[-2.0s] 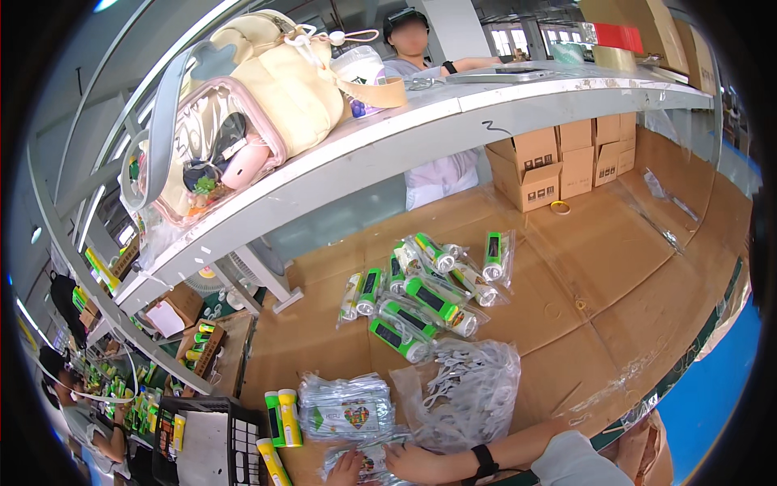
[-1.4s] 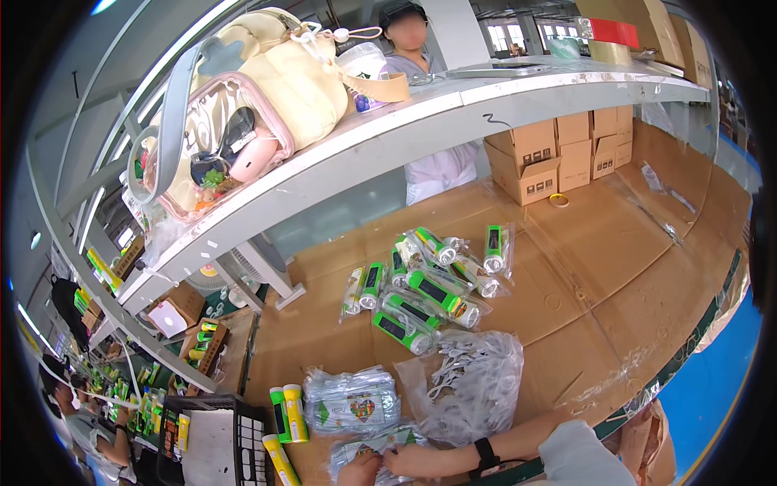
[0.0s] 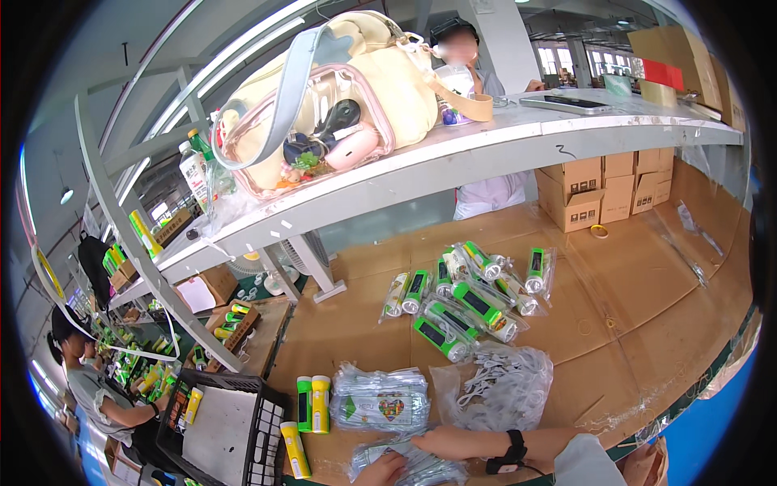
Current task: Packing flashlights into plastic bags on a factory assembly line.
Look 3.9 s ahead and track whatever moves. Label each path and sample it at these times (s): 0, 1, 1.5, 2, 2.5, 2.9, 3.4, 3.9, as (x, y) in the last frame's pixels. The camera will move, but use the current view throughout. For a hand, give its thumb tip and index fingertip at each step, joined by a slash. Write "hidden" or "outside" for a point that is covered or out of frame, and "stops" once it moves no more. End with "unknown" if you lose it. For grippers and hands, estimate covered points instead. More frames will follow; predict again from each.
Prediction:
clear printed plastic bag: (407, 456) (402, 383) (443, 401) (435, 398) (407, 427) (417, 436) (373, 473) (354, 461)
left hand: (401, 470)/(402, 465) (359, 441)/(331, 413) (419, 411)/(418, 405) (420, 413)/(418, 413) (402, 431)/(391, 431) (387, 449)/(389, 444) (323, 480)/(323, 477) (319, 478)/(318, 479)
right hand: (425, 448)/(418, 443) (455, 378)/(451, 371) (476, 388)/(474, 381) (464, 376)/(459, 366) (429, 430)/(422, 419) (451, 426)/(455, 418) (362, 407)/(350, 397) (321, 394)/(308, 388)

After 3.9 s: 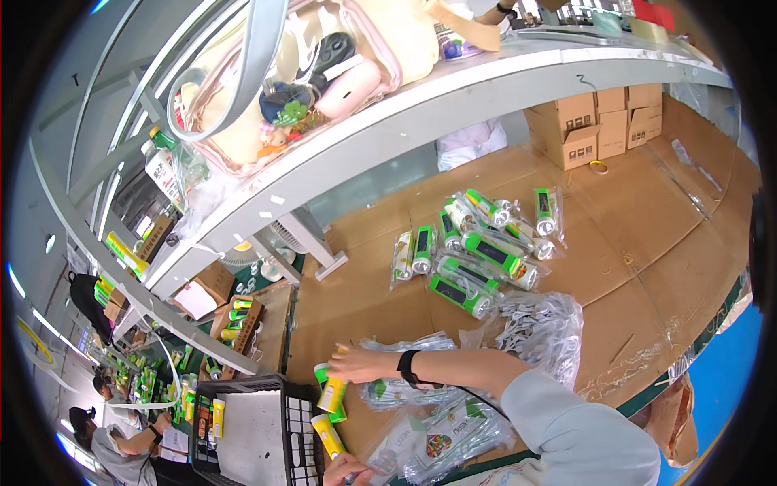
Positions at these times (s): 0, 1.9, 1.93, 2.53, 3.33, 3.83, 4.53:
green and yellow flashlight: (334, 386) (464, 417) (464, 418) (453, 410) (440, 422) (489, 324) (480, 228)
clear printed plastic bag: (398, 446) (461, 419) (460, 420) (452, 409) (438, 424) (482, 318) (480, 228)
coiled white cable: hidden (504, 340) (503, 342) (441, 398) (464, 340) (475, 306) hidden
left hand: (367, 472)/(366, 473) (424, 447)/(422, 439) (424, 447)/(422, 440) (418, 423)/(415, 423) (407, 423)/(408, 425) (392, 434)/(391, 430) (457, 451)/(448, 433)
right hand: (345, 378)/(331, 374) (528, 338)/(521, 330) (524, 339)/(517, 331) (467, 388)/(468, 375) (451, 411)/(447, 405) (510, 264)/(513, 262) (485, 440)/(477, 435)

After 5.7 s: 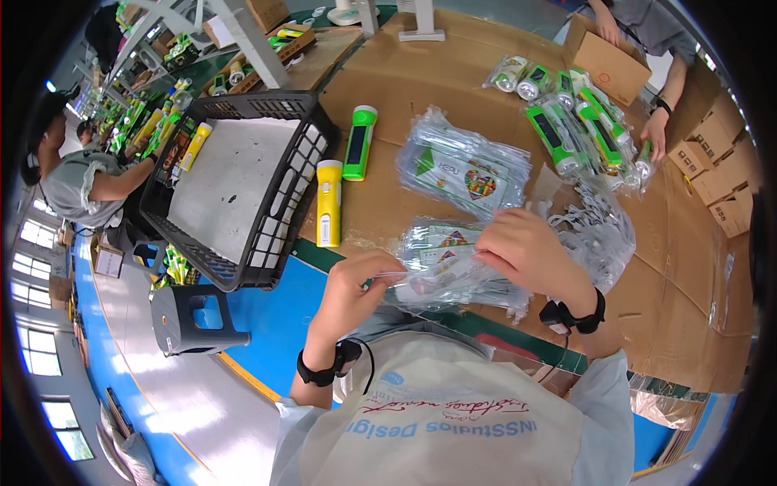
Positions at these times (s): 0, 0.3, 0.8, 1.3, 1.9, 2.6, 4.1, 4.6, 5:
green and yellow flashlight: (329, 203) (329, 203) (329, 203) (335, 205) (434, 226) (489, 290) (448, 265) (462, 222) (585, 129)
clear printed plastic bag: (443, 277) (373, 285) (356, 310) (313, 316) (407, 285) (489, 291) (445, 263) (456, 218) (584, 128)
left hand: (390, 279)/(397, 273) (372, 290)/(366, 282) (321, 330)/(325, 311) (266, 346)/(279, 341) (386, 316)/(388, 306) (446, 312)/(449, 300) (418, 247)/(413, 248) (381, 206)/(378, 200) (479, 309)/(482, 280)
right hand: (480, 265)/(483, 252) (391, 302)/(386, 280) (377, 254)/(406, 271) (348, 209)/(327, 205) (433, 259)/(418, 214) (496, 314)/(489, 279) (462, 265)/(468, 255) (527, 203)/(525, 201) (630, 163)/(627, 162)

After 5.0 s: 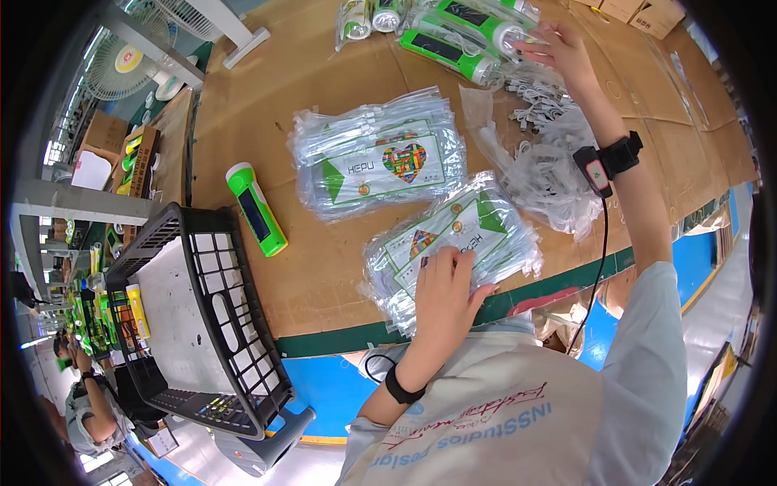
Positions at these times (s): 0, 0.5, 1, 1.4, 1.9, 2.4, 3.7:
green and yellow flashlight: (256, 209) (256, 209) (256, 209) (256, 209) (256, 209) (259, 204) (450, 264)
clear printed plastic bag: (459, 249) (450, 250) (446, 281) (401, 323) (355, 318) (358, 360) (448, 267)
left hand: (488, 288)/(472, 260) (480, 263)/(468, 260) (403, 308)/(393, 300) (390, 321)/(386, 317) (363, 345)/(351, 337) (361, 392)/(347, 394) (425, 335)/(409, 327)
right hand: (542, 28)/(538, 29) (506, 252)/(491, 237) (527, 235)/(527, 230) (451, 297)/(427, 292) (387, 266)/(404, 246) (279, 210)/(261, 218) (458, 292)/(424, 284)

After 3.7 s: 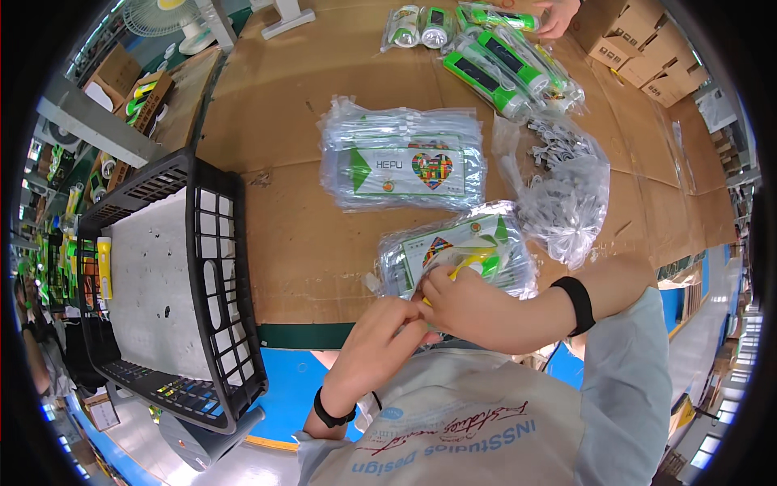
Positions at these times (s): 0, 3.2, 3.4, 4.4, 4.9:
green and yellow flashlight: (467, 270) (500, 43) (473, 30) stops
clear printed plastic bag: (465, 272) (500, 43) (473, 30) stops
left hand: (428, 339)/(417, 327) (321, 321)/(314, 311) outside outside outside
right hand: (459, 302)/(432, 289) (562, 56)/(560, 56) (519, 87)/(536, 65) unknown

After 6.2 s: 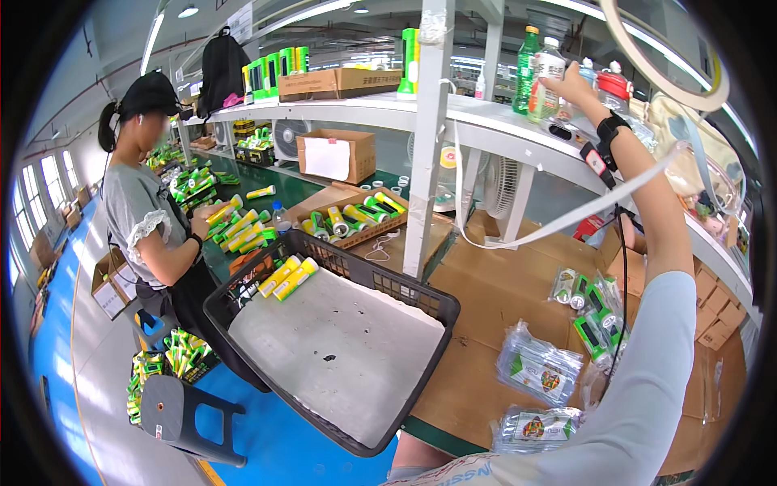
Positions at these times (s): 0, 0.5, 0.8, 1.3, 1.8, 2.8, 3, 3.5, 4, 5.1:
tea bottle with white label: (546, 81) (550, 82) (544, 79) (656, 109) (510, 437) (536, 456) (538, 468) (546, 451) (534, 460) (522, 460)
left hand: (369, 476)/(365, 468) (367, 477)/(360, 469) (377, 477)/(367, 466) (422, 468)/(423, 456) (521, 475)/(526, 414) (539, 480)/(546, 437) outside/(553, 458) (552, 477)/(546, 436) outside/(543, 436) (531, 477)/(525, 437)
right hand: (539, 81)/(575, 66) (546, 77)/(571, 74) (533, 79)/(541, 75) (657, 108)/(661, 101) (522, 471)/(542, 421) (574, 419)/(568, 419) (580, 424)/(567, 424) (576, 415)/(586, 415) (558, 443)/(571, 430) (551, 469)/(557, 447)

